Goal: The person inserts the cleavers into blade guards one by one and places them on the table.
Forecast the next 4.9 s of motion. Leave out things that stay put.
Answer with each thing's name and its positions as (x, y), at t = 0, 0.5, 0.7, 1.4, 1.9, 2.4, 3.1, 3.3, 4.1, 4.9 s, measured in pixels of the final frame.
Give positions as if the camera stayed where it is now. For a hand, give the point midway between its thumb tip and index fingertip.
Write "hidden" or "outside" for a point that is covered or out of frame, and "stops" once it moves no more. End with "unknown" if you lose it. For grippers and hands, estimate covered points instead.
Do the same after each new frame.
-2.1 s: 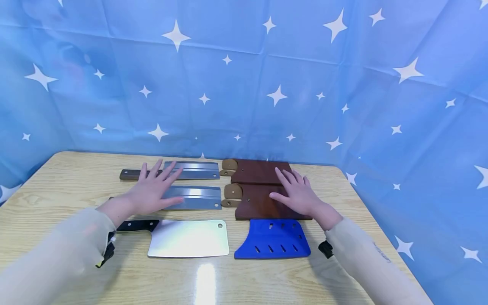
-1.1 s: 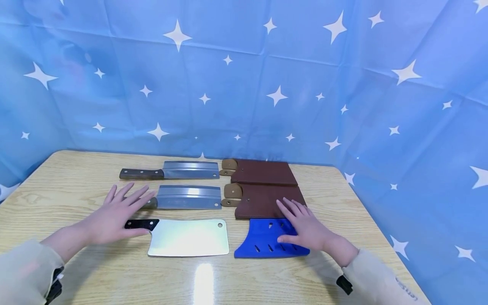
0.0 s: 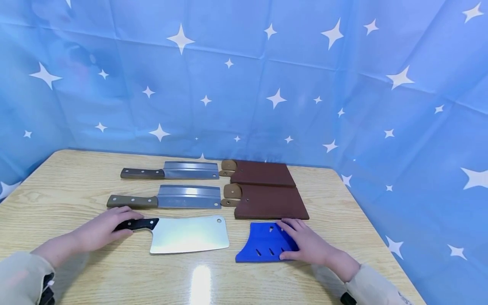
cleaver with black handle: (172, 231) (168, 225) (173, 212) (187, 194) (188, 195) (190, 202) (193, 211) (192, 216) (198, 226) (214, 225)
blue plastic blade guard: (274, 241) (273, 244) (273, 229) (269, 214) (267, 214) (267, 214) (270, 214) (271, 220) (264, 233) (244, 229)
left hand: (145, 225) (139, 219) (143, 209) (157, 194) (158, 196) (162, 206) (164, 211) (164, 212) (175, 216) (194, 218)
right hand: (283, 239) (286, 243) (286, 231) (282, 216) (280, 215) (280, 216) (284, 214) (285, 218) (277, 229) (257, 228)

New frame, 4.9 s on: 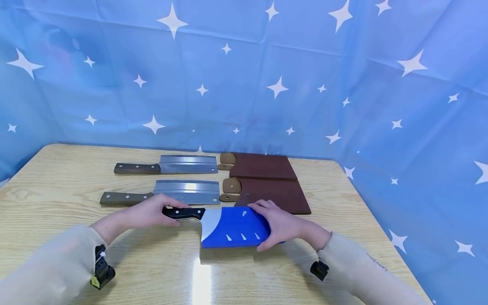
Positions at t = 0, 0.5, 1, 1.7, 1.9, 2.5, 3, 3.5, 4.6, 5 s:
cleaver with black handle: (213, 223) (213, 223) (215, 233) (211, 238) stops
blue plastic blade guard: (244, 226) (245, 226) (245, 237) (243, 241) stops
cleaver with wooden handle: (164, 191) (164, 191) (164, 191) (164, 191) (164, 191) (164, 191) (167, 191) (167, 195) (178, 196) (179, 198)
brown leather sheath: (268, 194) (268, 194) (268, 194) (268, 194) (268, 194) (270, 195) (271, 198) (274, 202) (276, 204) (272, 201)
left hand: (191, 216) (191, 218) (181, 228) (173, 221) (165, 206) (149, 196) (140, 203) (139, 205) (148, 196) (150, 197)
right hand: (257, 226) (259, 225) (260, 237) (258, 234) (268, 210) (281, 192) (288, 196) (294, 203) (292, 200) (288, 199)

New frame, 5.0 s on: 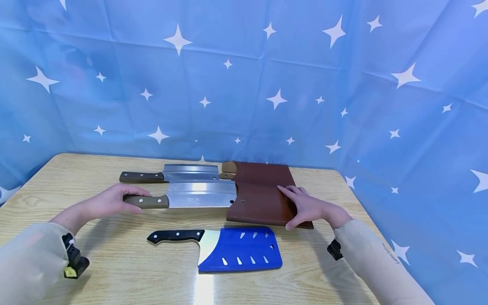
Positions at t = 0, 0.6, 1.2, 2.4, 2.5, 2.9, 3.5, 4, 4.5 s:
cleaver with wooden handle: (179, 197) (186, 201) (200, 200) (213, 198) (212, 198) (212, 200) (209, 208) stops
brown leather sheath: (267, 203) (261, 199) (254, 199) (240, 196) (239, 196) (237, 198) (234, 208) stops
left hand: (153, 203) (160, 206) (174, 205) (199, 199) (200, 199) (200, 201) (198, 209) (189, 196) (173, 177)
right hand: (288, 206) (283, 202) (275, 200) (262, 196) (260, 195) (258, 199) (254, 208) (260, 202) (274, 178)

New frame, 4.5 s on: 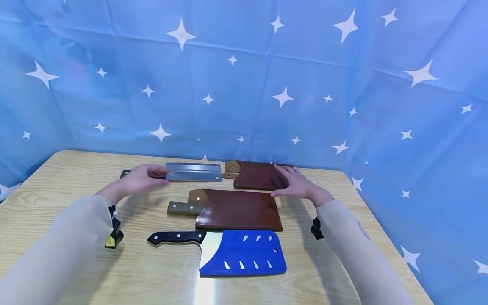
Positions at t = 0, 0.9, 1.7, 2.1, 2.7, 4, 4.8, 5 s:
cleaver with wooden handle: (175, 173) (175, 173) (172, 173) (172, 170) (182, 170) (203, 175) (212, 175) (214, 174)
brown leather sheath: (264, 175) (262, 177) (265, 179) (268, 177) (267, 179) (252, 178) (243, 178) (242, 176)
left hand: (174, 177) (153, 176) (152, 179) (150, 176) (159, 173) (180, 178) (190, 175) (193, 174)
right hand: (279, 179) (275, 175) (284, 184) (289, 180) (285, 180) (271, 178) (262, 177) (261, 176)

